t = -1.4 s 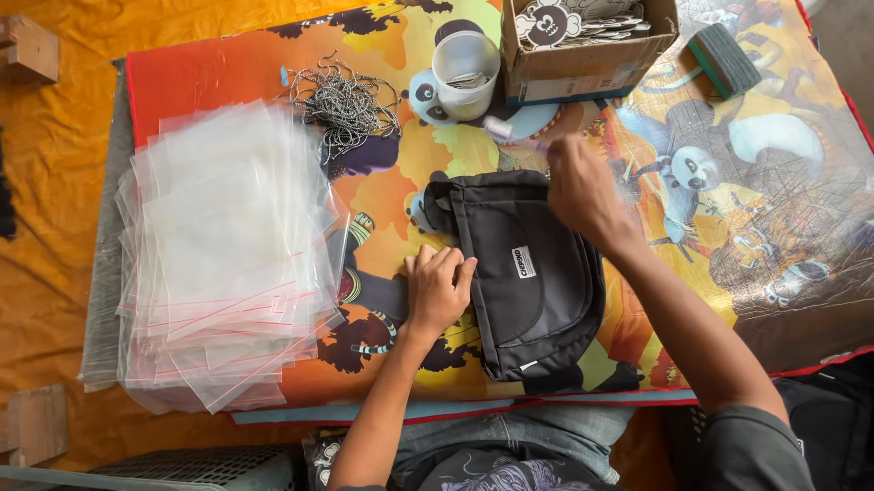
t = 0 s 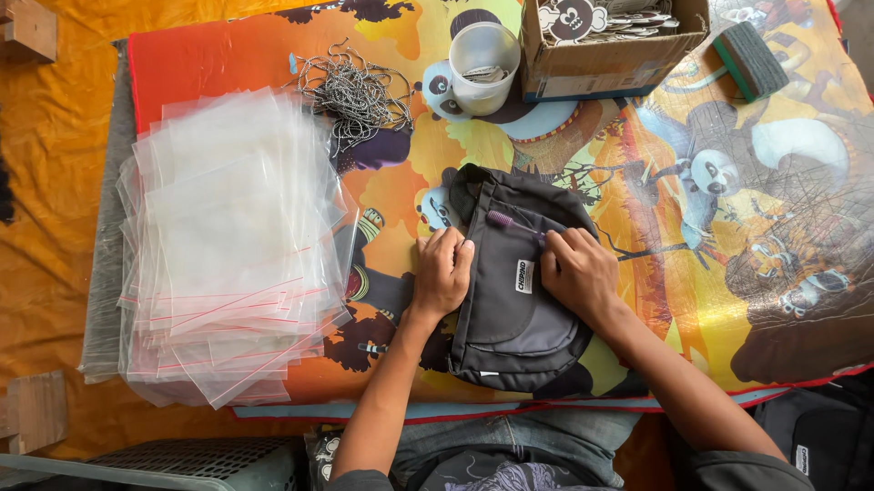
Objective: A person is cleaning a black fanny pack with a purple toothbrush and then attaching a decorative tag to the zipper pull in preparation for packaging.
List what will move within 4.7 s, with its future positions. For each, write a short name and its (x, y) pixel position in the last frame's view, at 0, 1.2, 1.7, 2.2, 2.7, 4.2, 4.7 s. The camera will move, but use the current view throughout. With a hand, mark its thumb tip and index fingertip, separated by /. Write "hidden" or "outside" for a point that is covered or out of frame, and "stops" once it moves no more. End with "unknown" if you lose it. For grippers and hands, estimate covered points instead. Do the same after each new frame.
purple toothbrush: (533, 232) (525, 250) (521, 257) (520, 251) (522, 251) (511, 314) (527, 281)
left hand: (469, 242)/(460, 259) (470, 243)/(462, 259) (469, 243)/(459, 260) (469, 244)/(461, 260) (470, 245)/(461, 261) (465, 270)/(451, 289) (470, 300)/(455, 318)
right hand: (555, 247)/(552, 249) (544, 252)/(548, 265) (539, 259)/(547, 273) (542, 257)/(544, 266) (542, 257)/(544, 267) (533, 313)/(534, 320) (547, 289)/(547, 289)

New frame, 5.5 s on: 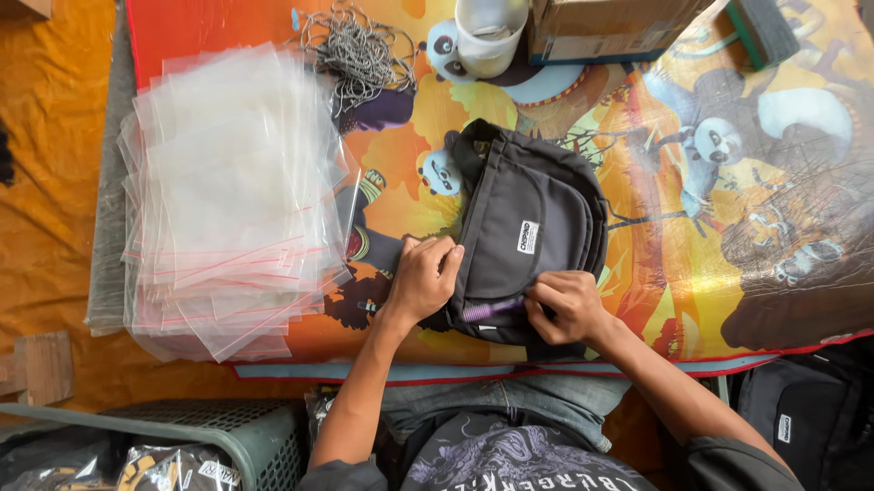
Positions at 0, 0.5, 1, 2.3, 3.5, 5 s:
purple toothbrush: (511, 304) (559, 210) (547, 214) (590, 176) (577, 179) (597, 171)
left hand: (460, 246)/(450, 268) (491, 266)/(506, 248) (495, 266)/(521, 241) (547, 204)/(559, 172) (552, 189)/(552, 182) (553, 192)/(554, 183)
right hand: (528, 300)/(533, 306) (577, 223)/(586, 229) (563, 224)/(573, 214) (610, 184)/(615, 179) (596, 188)/(607, 185) (616, 179)/(620, 181)

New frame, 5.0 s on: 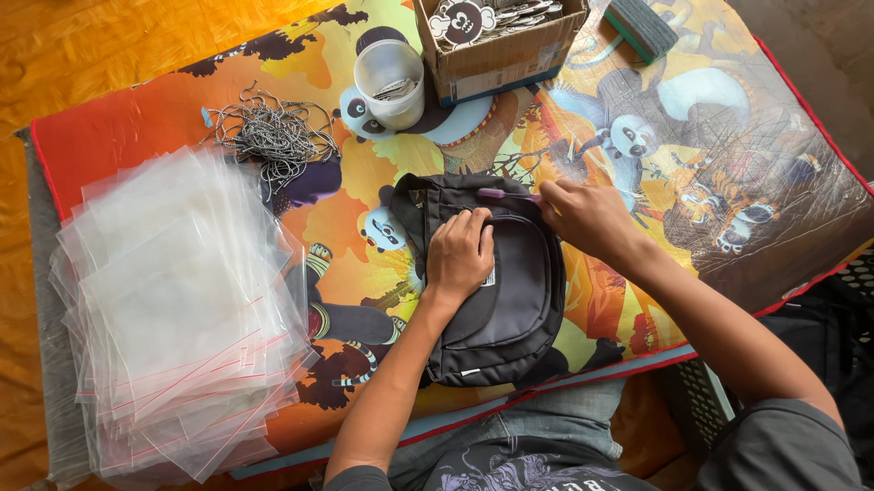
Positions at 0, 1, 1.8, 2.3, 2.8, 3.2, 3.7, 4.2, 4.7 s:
purple toothbrush: (526, 198) (566, 209) (611, 225) (579, 244) (556, 233) (617, 308) (585, 309) (568, 313) (590, 315)
left hand: (491, 228)/(489, 219) (489, 230)/(489, 219) (489, 230)/(488, 221) (488, 228)/(488, 220) (488, 229)/(488, 222) (489, 234)/(501, 209) (538, 254)/(542, 253) stops
right hand: (545, 201)/(550, 202) (591, 223)/(596, 216) (635, 235)/(650, 235) (602, 255)/(612, 253) (574, 248)/(584, 245) (638, 325)/(657, 330) (603, 342)/(603, 333) (577, 341)/(583, 342) (603, 346)/(608, 346)

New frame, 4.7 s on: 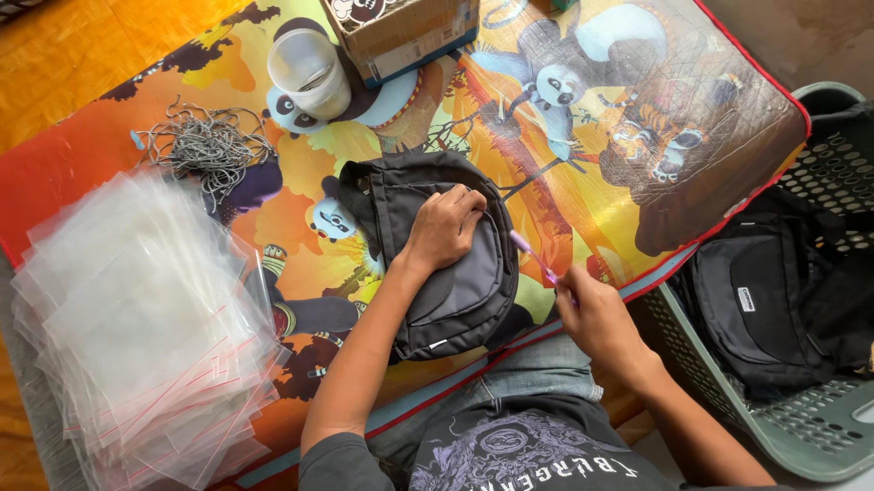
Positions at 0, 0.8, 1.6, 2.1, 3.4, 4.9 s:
purple toothbrush: (542, 265) (544, 324) (494, 329) (485, 320) (536, 268) (477, 191)
left hand: (482, 212)/(483, 210) (475, 266)/(467, 251) (472, 318)/(468, 295) (469, 310)/(451, 306) (470, 305)/(454, 305) (475, 222)/(482, 226)
right hand: (558, 292)/(563, 291) (575, 337)/(577, 327) (504, 331)/(508, 334) (508, 317)/(512, 323) (567, 279)/(571, 272) (493, 206)/(494, 200)

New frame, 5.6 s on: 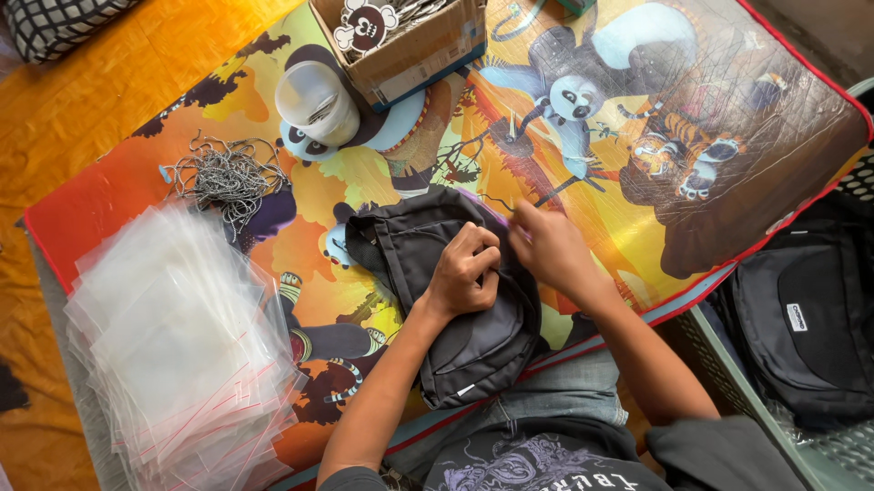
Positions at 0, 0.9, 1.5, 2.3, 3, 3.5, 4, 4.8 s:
black fanny pack: (456, 293) (448, 273) stops
purple toothbrush: (503, 221) (535, 265) (591, 301) (534, 277) (556, 331) (569, 288) (557, 297) (517, 338)
left hand: (488, 262)/(490, 271) (473, 231)/(477, 232) (503, 267)/(515, 264) (494, 260)/(501, 258) (498, 263)/(510, 260) (498, 262)/(514, 247) (504, 258)/(520, 251) (502, 258)/(520, 253)
right hand: (509, 232)/(517, 224) (551, 288)/(558, 284) (616, 325)/(613, 317) (535, 287)/(543, 294) (564, 352)/(572, 359) (585, 314)/(584, 304) (576, 321)/(581, 321) (546, 345)/(549, 349)

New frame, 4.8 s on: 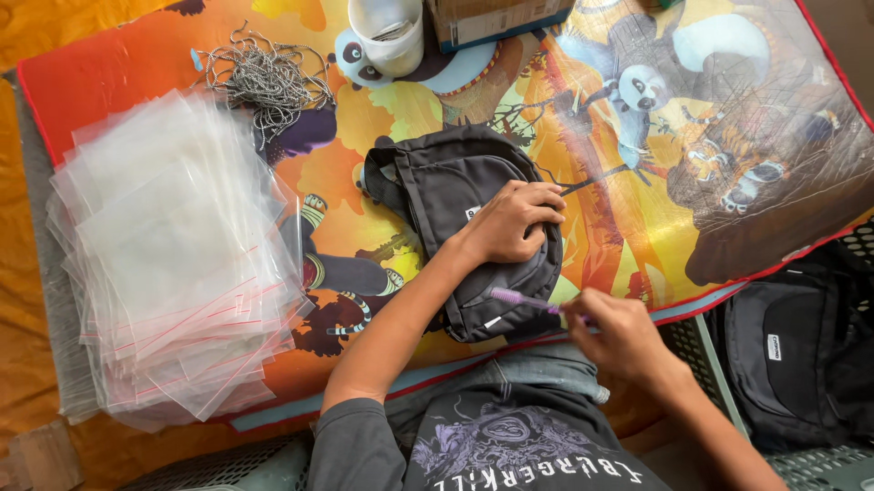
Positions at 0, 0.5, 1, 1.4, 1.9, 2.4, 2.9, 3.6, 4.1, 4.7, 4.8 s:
black fanny pack: (478, 229) (476, 227) (476, 229) (473, 234) (472, 228) (479, 203) (465, 210) (465, 218) stops
purple toothbrush: (542, 306) (555, 269) (538, 294) (580, 256) (562, 256) (657, 91) (483, 208) (458, 192) (457, 227) stops
left hand: (538, 228)/(557, 226) (536, 224)/(555, 223) (533, 212)/(560, 204) (440, 264)/(455, 246) (416, 271)/(453, 243) (425, 234)/(415, 234) (421, 210)/(408, 223) (409, 206)/(399, 232) stops
right hand: (570, 317)/(573, 321) (575, 280)/(570, 276) (572, 306)/(572, 306) (598, 266)/(604, 261) (545, 247)/(563, 253) (577, 122)/(608, 128) (485, 230)/(509, 223) (477, 197)/(482, 198) (476, 223)/(487, 228) (474, 220)/(484, 220) (474, 219)/(484, 220)

